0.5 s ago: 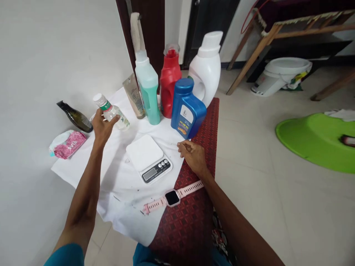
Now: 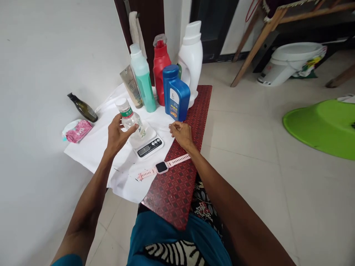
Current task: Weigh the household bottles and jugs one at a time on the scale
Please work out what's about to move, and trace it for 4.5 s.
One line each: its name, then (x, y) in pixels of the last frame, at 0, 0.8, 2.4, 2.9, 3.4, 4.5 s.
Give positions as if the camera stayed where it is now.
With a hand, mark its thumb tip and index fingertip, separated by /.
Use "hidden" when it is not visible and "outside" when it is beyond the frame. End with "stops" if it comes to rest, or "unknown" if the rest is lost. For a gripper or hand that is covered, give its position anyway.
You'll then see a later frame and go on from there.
small clear bottle with white cap: (133, 123) (131, 122) (86, 117) stops
beige squeeze tube: (131, 86) (131, 86) (131, 86) (127, 85) (129, 104) (112, 112)
left hand: (137, 125)/(129, 116) (142, 128)/(125, 115) (126, 99)/(109, 92) (132, 89)/(129, 89) (140, 116)/(135, 115) (126, 125)/(122, 125)

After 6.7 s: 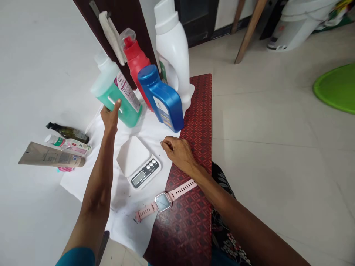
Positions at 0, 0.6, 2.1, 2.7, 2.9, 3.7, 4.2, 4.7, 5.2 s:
translucent jug of green detergent: (116, 92) (83, 94) (98, 128) (59, 149) (55, 165) (49, 167) stops
blue plastic bottle: (163, 100) (163, 100) (163, 100) (163, 100) (163, 100) (163, 100) (161, 95) (155, 106) (112, 137)
left hand: (118, 99)/(117, 107) (71, 99)/(80, 118) (67, 162)/(84, 157) (35, 169)/(52, 187) (39, 179)/(45, 195) (40, 172)/(40, 169) (186, 92)/(143, 87) (156, 109)/(147, 111) (108, 144)/(99, 141)
right hand: (163, 143)/(164, 150) (162, 142)/(165, 149) (161, 144)/(164, 151) (162, 144)/(164, 150) (161, 144)/(164, 151) (162, 142)/(163, 149) (163, 143)/(162, 148) (163, 142)/(160, 144) (162, 142)/(162, 148)

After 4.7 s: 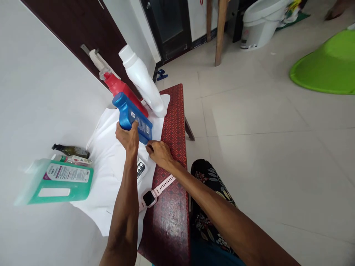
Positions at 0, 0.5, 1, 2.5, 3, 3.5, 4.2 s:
blue plastic bottle: (133, 120) (99, 148) (98, 154) (77, 148) (65, 148) stops
red detergent jug: (122, 90) (122, 90) (122, 90) (122, 90) (124, 95) (124, 96) (86, 127)
left hand: (134, 122)/(128, 124) (97, 153)/(91, 152) (102, 160)/(92, 158) (83, 141)/(73, 152) (131, 99)/(122, 105) (126, 97)/(130, 107) (65, 131)/(79, 149)

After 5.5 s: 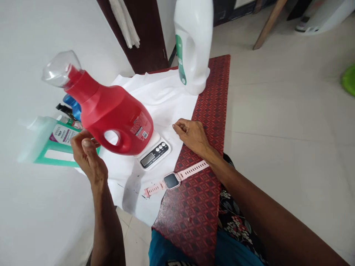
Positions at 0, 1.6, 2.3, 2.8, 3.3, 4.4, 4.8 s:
white detergent jug: (194, 38) (194, 38) (192, 32) (179, 48) (120, 101) (111, 112) (111, 112)
left hand: (86, 136)/(92, 138) (93, 138)/(65, 143) (221, 28)/(206, 44) (182, 44)/(169, 66) (111, 114)/(108, 122) (66, 153)/(104, 141) (84, 148)/(107, 143)

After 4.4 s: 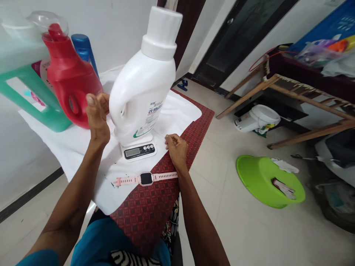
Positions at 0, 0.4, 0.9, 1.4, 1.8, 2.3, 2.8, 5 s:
red detergent jug: (72, 81) (72, 81) (72, 81) (72, 81) (72, 81) (72, 81) (72, 81) (96, 63)
white detergent jug: (143, 89) (143, 89) (146, 82) (137, 59) (112, 56) (105, 51) (107, 55) (107, 55)
left hand: (82, 94)/(113, 109) (90, 103)/(110, 113) (137, 105)/(126, 109) (135, 61)/(127, 78) (121, 55)/(114, 70) (116, 61)/(108, 63) (128, 79)/(113, 68) (115, 106)/(119, 112)
right hand: (166, 135)/(165, 142) (165, 135)/(164, 142) (164, 135)/(164, 143) (166, 135)/(165, 143) (167, 134)/(166, 143) (167, 134)/(166, 143) (166, 135)/(165, 143) (66, 34)/(110, 99)

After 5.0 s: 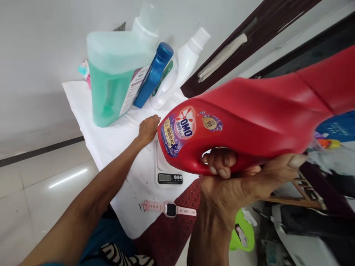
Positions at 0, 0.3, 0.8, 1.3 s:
red detergent jug: (244, 126) (230, 150) (226, 150) (222, 149)
right hand: (319, 140)/(242, 168) (279, 170)/(234, 182) (265, 169)/(223, 176) (262, 181)/(226, 168)

